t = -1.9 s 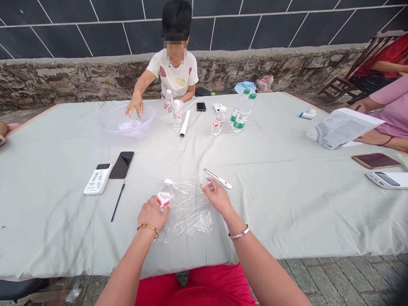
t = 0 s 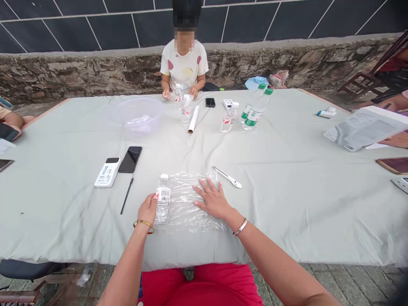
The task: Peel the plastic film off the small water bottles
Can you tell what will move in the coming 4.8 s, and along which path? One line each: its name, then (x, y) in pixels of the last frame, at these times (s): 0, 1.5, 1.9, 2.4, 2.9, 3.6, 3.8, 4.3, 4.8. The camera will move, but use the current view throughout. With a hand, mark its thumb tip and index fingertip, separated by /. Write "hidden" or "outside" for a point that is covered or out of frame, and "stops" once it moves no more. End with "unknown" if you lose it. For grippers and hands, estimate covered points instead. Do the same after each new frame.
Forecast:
small water bottle with red label: (163, 200) (173, 201) (217, 161) (208, 158) stops
clear plastic film: (190, 201) (177, 203) (182, 204) (178, 200) (157, 204) (168, 199) (166, 192) (182, 189) (173, 185)
left hand: (155, 195)/(157, 195) (142, 188)/(143, 195) (149, 198)/(150, 192) (146, 203)/(149, 204) (149, 202)/(144, 203) (162, 191)/(162, 200) (156, 186)/(158, 191) (184, 204)/(184, 189) (175, 182)/(169, 177)
right hand: (194, 200)/(194, 185) (175, 192)/(172, 190) (206, 168)/(218, 156) (194, 184)/(197, 168) (178, 198)/(169, 198) (176, 197)/(171, 187) (173, 194)/(171, 185) (188, 183)/(184, 179) (203, 176)/(204, 167)

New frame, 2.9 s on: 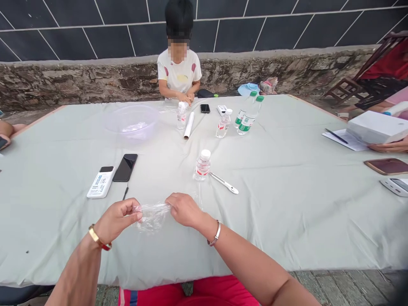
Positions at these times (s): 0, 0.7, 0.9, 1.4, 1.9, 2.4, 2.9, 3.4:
small water bottle with red label: (203, 166) (203, 166) (203, 166) (203, 166) (203, 166) (204, 138) (203, 123) (203, 123)
clear plastic film: (152, 216) (163, 210) (162, 203) (178, 198) (169, 194) (162, 193) (156, 166) hidden
left hand: (143, 215)/(138, 216) (157, 202)/(158, 211) (150, 197)/(153, 203) (180, 215)/(180, 198) (171, 192)/(165, 186) (166, 191)/(160, 188) (160, 164)/(155, 165) (153, 143)/(151, 144)
right hand: (174, 208)/(165, 208) (172, 208)/(166, 197) (169, 204)/(166, 195) (184, 192)/(179, 188) (199, 184)/(200, 174) (197, 147)/(206, 142) (198, 143)/(205, 137) (190, 166)/(186, 161)

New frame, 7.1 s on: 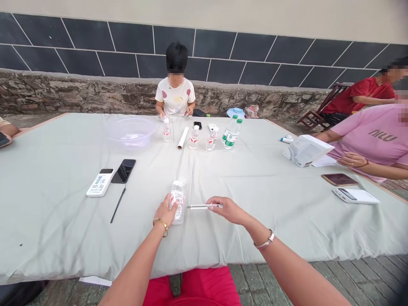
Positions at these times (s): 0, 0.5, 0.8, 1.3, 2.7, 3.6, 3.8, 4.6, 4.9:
small water bottle with red label: (177, 202) (178, 202) (177, 203) (174, 200) (150, 201) (155, 200) (157, 200) (160, 199) (160, 197)
clear plastic film: (178, 201) (179, 201) (180, 201) (181, 201) (173, 205) (174, 196) (176, 194) stops
white utility knife: (207, 206) (211, 190) stops
left hand: (176, 201)/(169, 194) (179, 201)/(169, 194) (175, 201)/(169, 196) (172, 199)/(166, 193) (141, 200)/(139, 210) (150, 197)/(150, 205) (149, 198)/(150, 206) (155, 198)/(154, 205) (152, 200)/(152, 205)
right hand: (211, 206)/(208, 207) (188, 196)/(190, 199) (190, 199)/(191, 207) (193, 202)/(193, 209) (170, 206)/(170, 206) (154, 200)/(159, 199) (156, 199)/(159, 199) (166, 192)/(164, 191) (156, 196)/(165, 188)

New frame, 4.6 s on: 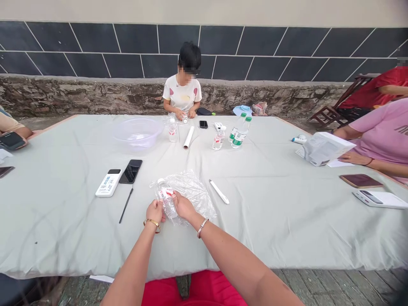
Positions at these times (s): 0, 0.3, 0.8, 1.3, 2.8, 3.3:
small water bottle with red label: (168, 201) (167, 199) (182, 201) (183, 202) (201, 171) (201, 171)
clear plastic film: (186, 196) (186, 196) (172, 209) (176, 210) (179, 216) (161, 216)
left hand: (162, 200)/(161, 206) (159, 202)/(159, 207) (144, 204)/(144, 205) (158, 217)/(159, 202) (151, 216)/(153, 219) (149, 202)/(147, 201)
right hand: (173, 194)/(171, 193) (163, 198)/(172, 189) (180, 197)/(180, 199) (180, 198)/(181, 199) (172, 225)/(169, 192) (186, 215)/(182, 215)

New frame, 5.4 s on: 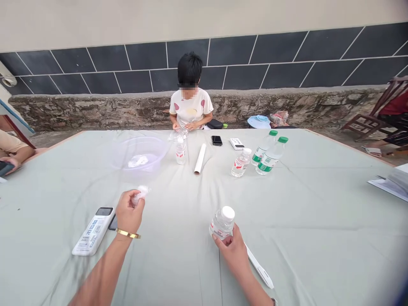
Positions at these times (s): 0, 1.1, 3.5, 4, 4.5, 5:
small water bottle with red label: (180, 150) (180, 150) (176, 257) (177, 254) stops
clear plastic film: (140, 194) (145, 174) hidden hidden hidden hidden
clear plastic film: (180, 150) (180, 150) (178, 255) stops
white utility knife: (259, 267) hidden (250, 265) (209, 250) outside (236, 260)
left hand: (141, 197)/(139, 192) (144, 176)/(145, 173) (178, 260)/(167, 248) (182, 263)/(168, 246) (180, 262)/(169, 248) (179, 262)/(169, 249)

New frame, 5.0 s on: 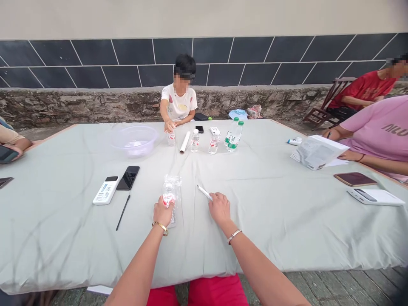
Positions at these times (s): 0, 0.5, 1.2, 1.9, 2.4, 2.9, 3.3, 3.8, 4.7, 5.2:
small water bottle with red label: (169, 202) (166, 203) (157, 207) (152, 211) (156, 211) (161, 211) (164, 208) (164, 210) (188, 176) (186, 176)
clear plastic film: (171, 199) (168, 201) (170, 207) (173, 212) (175, 212) (178, 207) (176, 211) (176, 212) (165, 222) (159, 225)
left hand: (171, 200)/(164, 197) (169, 200)/(160, 198) (153, 203)/(148, 201) (146, 205)/(146, 217) (147, 207)/(151, 216) (146, 208)/(152, 217) (146, 209)/(150, 215) (147, 211)/(141, 199) (148, 231)/(150, 228) (158, 211)/(159, 205)
right hand: (211, 200)/(209, 195) (182, 209)/(180, 216) (188, 211)/(188, 218) (201, 216)/(202, 219) (193, 204)/(189, 201) (157, 214)/(166, 201) (164, 208)/(169, 196) (160, 213)/(165, 196) (184, 183)/(195, 167) (163, 251)/(151, 219)

